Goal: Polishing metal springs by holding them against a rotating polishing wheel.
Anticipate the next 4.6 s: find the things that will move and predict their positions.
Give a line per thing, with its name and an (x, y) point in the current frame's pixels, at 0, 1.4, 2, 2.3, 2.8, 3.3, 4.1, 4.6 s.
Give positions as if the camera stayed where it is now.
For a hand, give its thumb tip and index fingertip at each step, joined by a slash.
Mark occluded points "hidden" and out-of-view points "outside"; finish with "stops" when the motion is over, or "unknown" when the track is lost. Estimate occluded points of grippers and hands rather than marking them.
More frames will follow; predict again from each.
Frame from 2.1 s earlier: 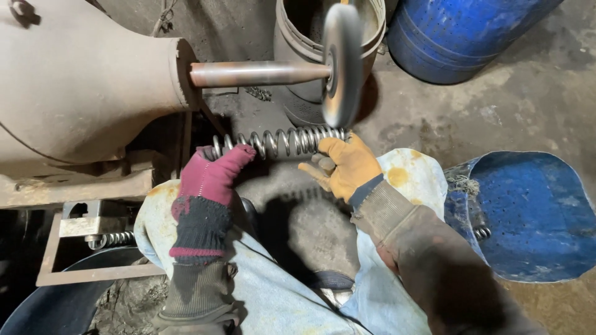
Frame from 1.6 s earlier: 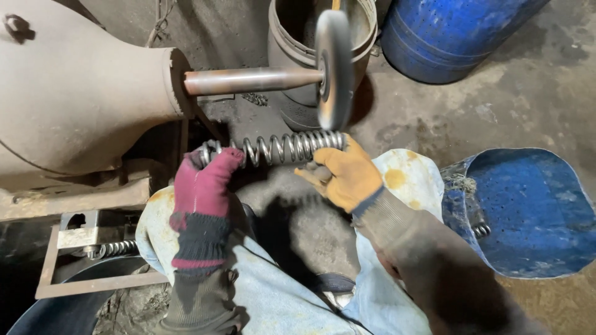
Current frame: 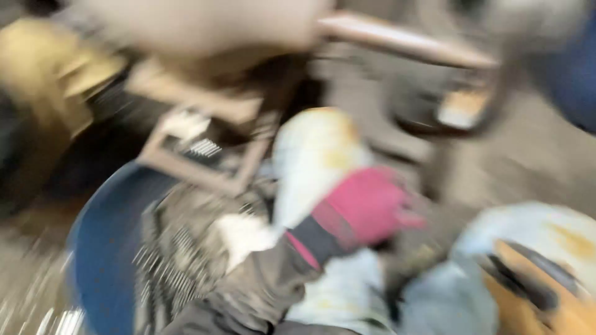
steel coil spring: hidden (163, 228) (111, 202) (351, 133) (555, 162) (475, 98) (412, 79) (494, 100)
left hand: (422, 219)/(417, 214) (167, 217)/(161, 219) (112, 220)/(139, 205) (323, 196)/(299, 146) (517, 175)/(482, 145) (448, 121)/(440, 104) (390, 102)/(374, 78) (481, 109)/(461, 104)

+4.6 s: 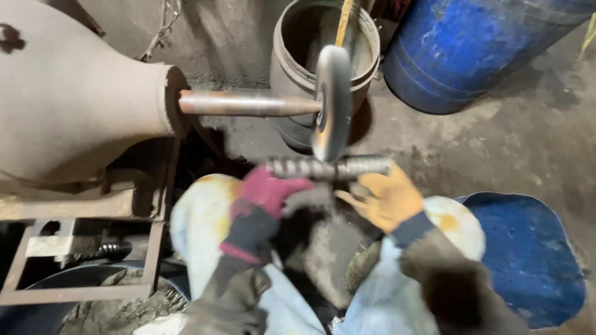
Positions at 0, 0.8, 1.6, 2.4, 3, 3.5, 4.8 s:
steel coil spring: (329, 168) (286, 172) (262, 172) (270, 173) (269, 176) (291, 177) (327, 171)
left hand: (317, 187)/(306, 182) (275, 190)/(256, 171) (253, 193)/(236, 176) (250, 189)/(230, 180) (244, 204)/(220, 185) (277, 198)/(260, 181) (302, 198)/(299, 173)
right hand: (361, 182)/(363, 175) (323, 181)/(330, 166) (308, 178)/(317, 171) (308, 182)/(318, 174) (305, 183)/(319, 170) (328, 181)/(339, 173) (362, 187)/(363, 177)

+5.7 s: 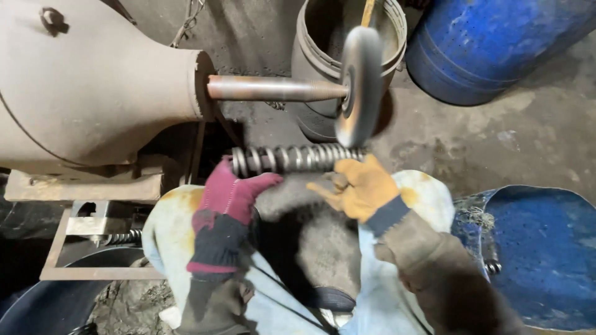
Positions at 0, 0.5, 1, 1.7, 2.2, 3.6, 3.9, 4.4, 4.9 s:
steel coil spring: (298, 159) (377, 157) (392, 163) (381, 163) (288, 161) (296, 175) (287, 169) stops
left hand: (285, 181)/(258, 163) (357, 173)/(336, 169) (367, 178)/(338, 165) (353, 178)/(333, 164) (279, 187)/(240, 167) (269, 193)/(258, 179) (261, 189)/(252, 178) (263, 175)/(256, 167) (258, 164)/(257, 160)
right hand: (337, 166)/(345, 157) (413, 154)/(386, 171) (421, 161)/(408, 171) (417, 174)/(417, 162) (327, 175)/(334, 168) (331, 189)/(335, 182) (329, 182)/(335, 177) (325, 186)/(335, 184) (328, 181)/(331, 173)

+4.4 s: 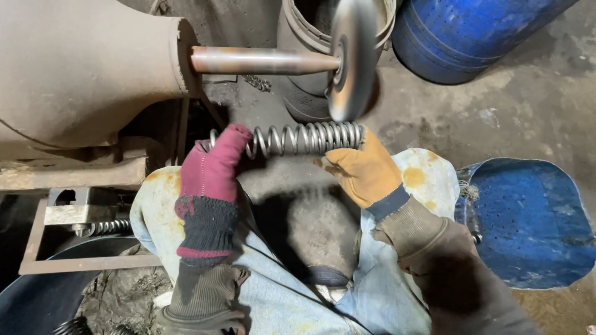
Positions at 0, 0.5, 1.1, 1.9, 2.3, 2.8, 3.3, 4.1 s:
steel coil spring: (287, 140) (284, 140) (283, 139) (324, 133) (391, 136) (407, 138) (422, 138) (569, 235)
left hand: (257, 144)/(249, 138) (252, 132)/(249, 129) (239, 122)/(243, 124) (286, 164)/(255, 137) (366, 159)/(337, 141) (370, 154)/(341, 132) (357, 143)/(366, 142) (406, 240)/(393, 234)
right hand: (319, 157)/(329, 153) (321, 153)/(325, 144) (322, 152)/(327, 147) (362, 145)/(369, 142) (416, 155)/(418, 162) (428, 162)/(430, 176) (445, 165)/(439, 153) (546, 278)/(548, 252)

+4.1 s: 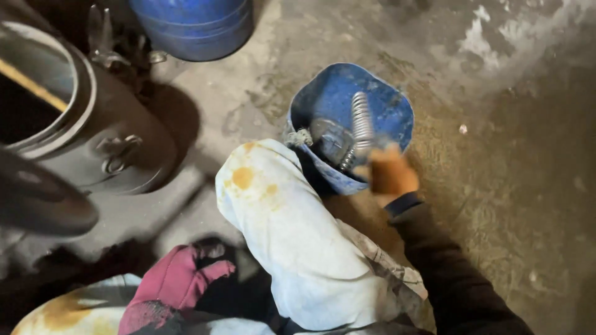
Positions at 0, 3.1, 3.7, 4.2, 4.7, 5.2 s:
steel coil spring: hidden outside (93, 247) (121, 264) (88, 247) (122, 200)
left hand: (239, 266)/(231, 266) outside outside outside/(30, 311) outside/(25, 306) (65, 260)/(87, 241)
right hand: (377, 166)/(362, 147) (172, 331)/outside (110, 285)/(133, 249) (189, 184)/(211, 214) (167, 213)/(164, 215) (199, 184)/(201, 192)

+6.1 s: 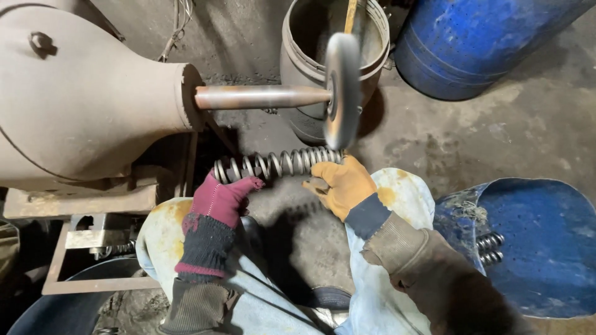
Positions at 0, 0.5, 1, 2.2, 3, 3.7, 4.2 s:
steel coil spring: (278, 165) (362, 158) (275, 162) (327, 157) (280, 163) (277, 162) (351, 157)
left hand: (265, 194)/(234, 177) (334, 177)/(320, 164) (271, 184)/(243, 172) (308, 175)/(296, 160) (265, 177)/(253, 165) (269, 185)/(242, 169) (329, 176)/(319, 166)
right hand: (312, 166)/(327, 160) (396, 166)/(394, 159) (320, 167)/(329, 158) (377, 155)/(369, 156) (328, 166)/(328, 164) (327, 167)/(330, 168) (401, 154)/(377, 171)

